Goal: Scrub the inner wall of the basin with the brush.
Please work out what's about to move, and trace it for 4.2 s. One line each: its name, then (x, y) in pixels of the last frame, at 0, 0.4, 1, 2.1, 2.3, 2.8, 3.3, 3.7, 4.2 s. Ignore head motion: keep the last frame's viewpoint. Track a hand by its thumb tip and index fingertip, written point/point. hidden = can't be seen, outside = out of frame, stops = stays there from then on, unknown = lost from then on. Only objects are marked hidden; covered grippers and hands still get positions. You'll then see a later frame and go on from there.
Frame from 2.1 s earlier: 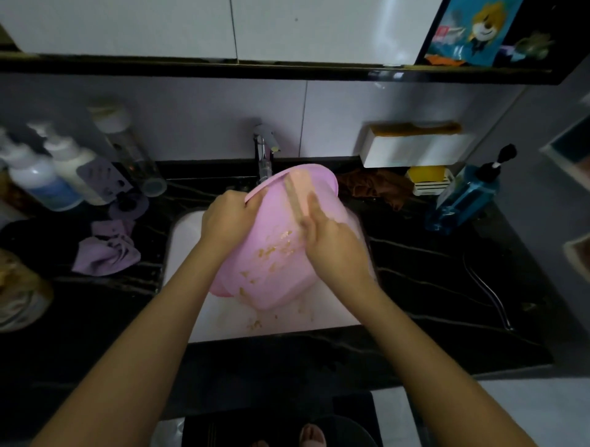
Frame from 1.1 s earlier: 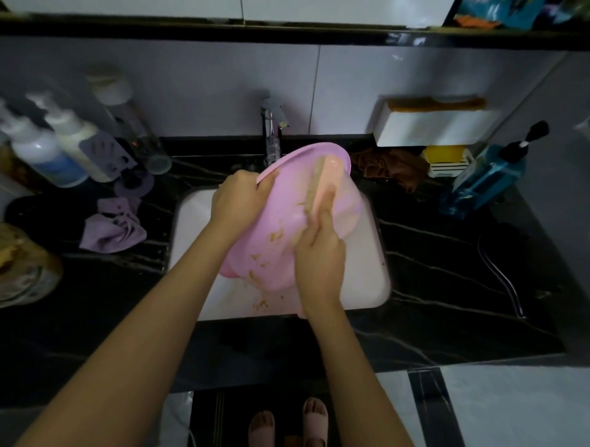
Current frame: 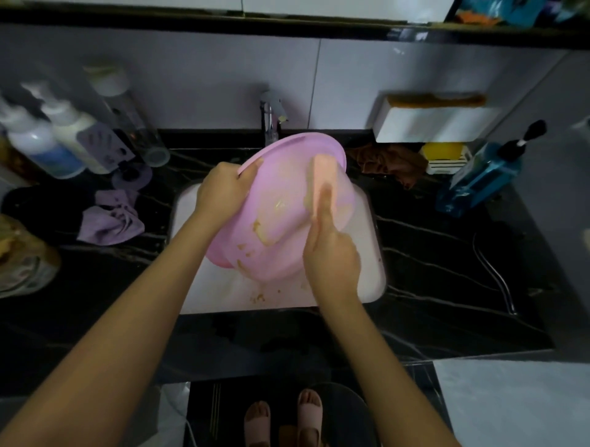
peach long-handled scrub brush: (324, 198) (323, 200) (350, 206) (364, 193) (313, 200) (360, 192) (323, 207) (294, 204) (332, 232)
left hand: (257, 159)/(240, 191) (229, 199)/(231, 203) (261, 167)/(250, 188) (272, 166)/(266, 183) (267, 169)/(266, 185) (262, 164)/(259, 179) (259, 163)/(257, 181) (257, 158)/(256, 173) (251, 166)/(252, 183)
right hand: (317, 219)/(335, 179) (322, 213)/(332, 174) (354, 218)/(352, 182) (360, 182)/(363, 175) (320, 207)/(313, 174) (358, 184)/(354, 179) (332, 220)/(336, 186) (294, 223)/(311, 185) (325, 239)/(351, 214)

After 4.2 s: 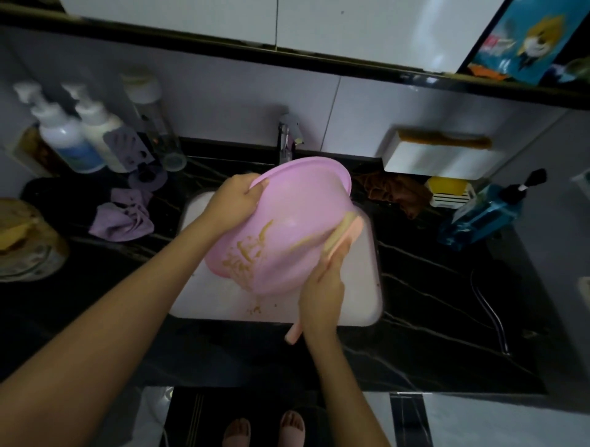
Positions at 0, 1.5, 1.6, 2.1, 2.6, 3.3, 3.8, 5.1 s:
pink plastic basin: (282, 225) (286, 218) (287, 219) (289, 218) (289, 221) (290, 235) (281, 236) (279, 232)
peach long-handled scrub brush: (336, 251) (334, 234) (301, 261) (279, 282) (305, 273) (313, 197) (352, 203) (318, 218)
left hand: (265, 180)/(263, 196) (264, 177)/(261, 198) (261, 177)/(260, 198) (263, 178)/(261, 198) (263, 182)/(243, 183) (238, 250)/(229, 261) (264, 187)/(254, 211) (262, 184)/(256, 208)
right hand: (328, 257)/(355, 236) (312, 237)/(354, 231) (274, 284)/(308, 257) (252, 295)/(290, 278) (283, 307)/(322, 263) (328, 217)/(323, 174) (348, 200)/(346, 182) (326, 225)/(325, 197)

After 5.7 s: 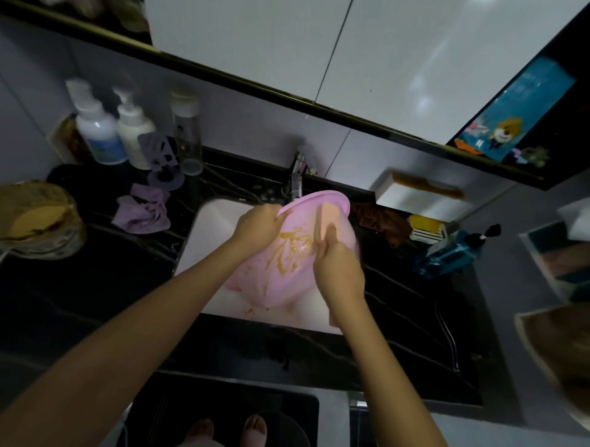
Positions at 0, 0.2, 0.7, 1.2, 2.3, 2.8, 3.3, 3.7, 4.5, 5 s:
peach long-handled scrub brush: (328, 236) (357, 239) (329, 252) (325, 233) (333, 261) (334, 278) (335, 264) (340, 260) (346, 236) (318, 251)
left hand: (290, 208)/(280, 223) (288, 210)/(280, 224) (288, 208)/(279, 223) (287, 210)/(281, 220) (286, 202)/(275, 221) (286, 198)/(275, 219) (285, 202)/(276, 223) (289, 205)/(281, 224) (260, 258)/(263, 252) (270, 225)/(262, 243)
right hand: (322, 239)/(332, 219) (358, 239)/(362, 247) (325, 263)/(337, 241) (320, 244)/(336, 219) (332, 278)/(341, 252) (331, 283)/(333, 264) (325, 266)/(342, 257) (324, 264)/(350, 255) (351, 251)/(351, 216) (328, 261)/(329, 231)

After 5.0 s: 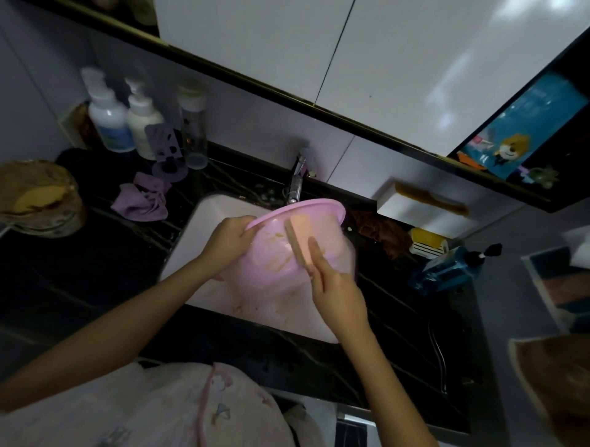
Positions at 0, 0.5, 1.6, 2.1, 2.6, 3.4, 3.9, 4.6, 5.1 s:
peach long-handled scrub brush: (305, 253) (354, 250) (325, 249) (325, 252) (335, 239) (286, 257) (350, 247) (330, 260) (336, 258)
left hand: (261, 223)/(252, 240) (274, 223)/(268, 238) (268, 212)/(261, 228) (273, 207)/(259, 227) (278, 210)/(263, 229) (278, 208)/(266, 226) (235, 229)/(235, 234) (276, 216)/(273, 229) (279, 214)/(270, 231)
right hand: (314, 264)/(318, 233) (355, 255)/(363, 236) (319, 263)/(331, 235) (328, 268)/(338, 241) (331, 250)/(342, 226) (292, 277)/(297, 247) (350, 252)/(358, 237) (335, 277)/(342, 248) (328, 273)/(345, 251)

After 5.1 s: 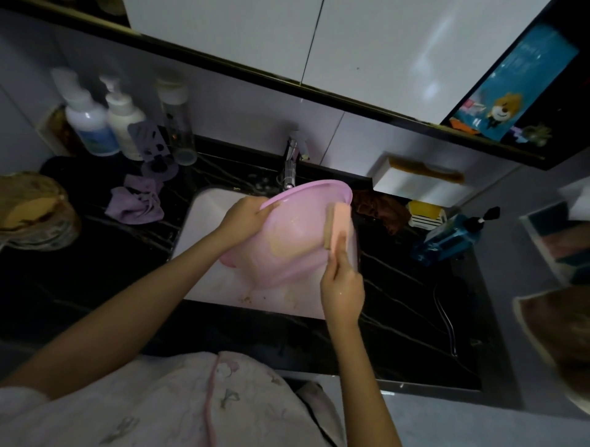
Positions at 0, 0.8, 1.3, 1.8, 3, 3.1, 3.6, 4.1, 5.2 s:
peach long-handled scrub brush: (338, 238) (324, 257) (316, 233) (321, 265) (314, 220) (325, 217) (285, 253) (341, 220) (280, 266)
left hand: (276, 201)/(270, 219) (273, 191)/(259, 211) (256, 189)/(245, 210) (256, 190)/(248, 213) (258, 221)/(253, 215) (243, 237)/(235, 236) (257, 211)/(257, 221) (266, 202)/(263, 216) (245, 217)/(248, 227)
right hand: (332, 254)/(347, 230) (318, 245)/(319, 242) (304, 244)/(328, 234) (302, 263)/(323, 254) (320, 243)/(329, 207) (333, 240)/(338, 203) (296, 266)/(291, 235) (343, 232)/(347, 206) (294, 288)/(283, 261)

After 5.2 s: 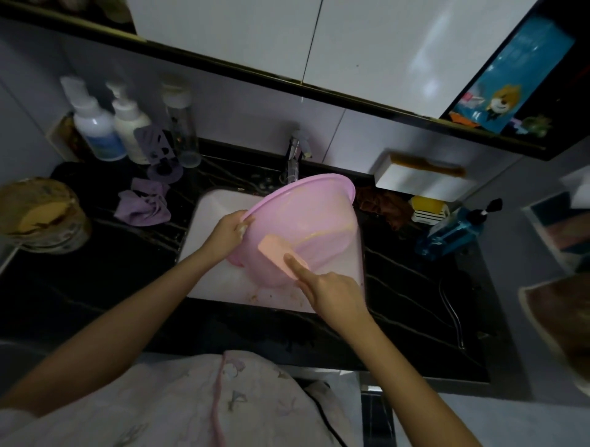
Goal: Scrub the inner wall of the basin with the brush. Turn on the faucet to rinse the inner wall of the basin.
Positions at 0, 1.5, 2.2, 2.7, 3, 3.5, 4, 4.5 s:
pink plastic basin: (294, 229) (266, 248) stops
peach long-handled scrub brush: (287, 262) (357, 254) (352, 248) (339, 252) (335, 252) (332, 253) stops
left hand: (251, 216)/(254, 225) (229, 293)/(243, 291) (307, 145)/(315, 158) (304, 159)/(313, 159) (303, 154)/(309, 149) (304, 154)/(311, 149) (305, 148)/(313, 146) (306, 147)/(316, 147)
right hand: (301, 283)/(289, 257) (367, 256)/(347, 256) (359, 247)/(340, 245) (343, 246)/(335, 243) (338, 249)/(329, 248) (336, 251)/(328, 247) (335, 251)/(326, 249) (333, 250)/(322, 251)

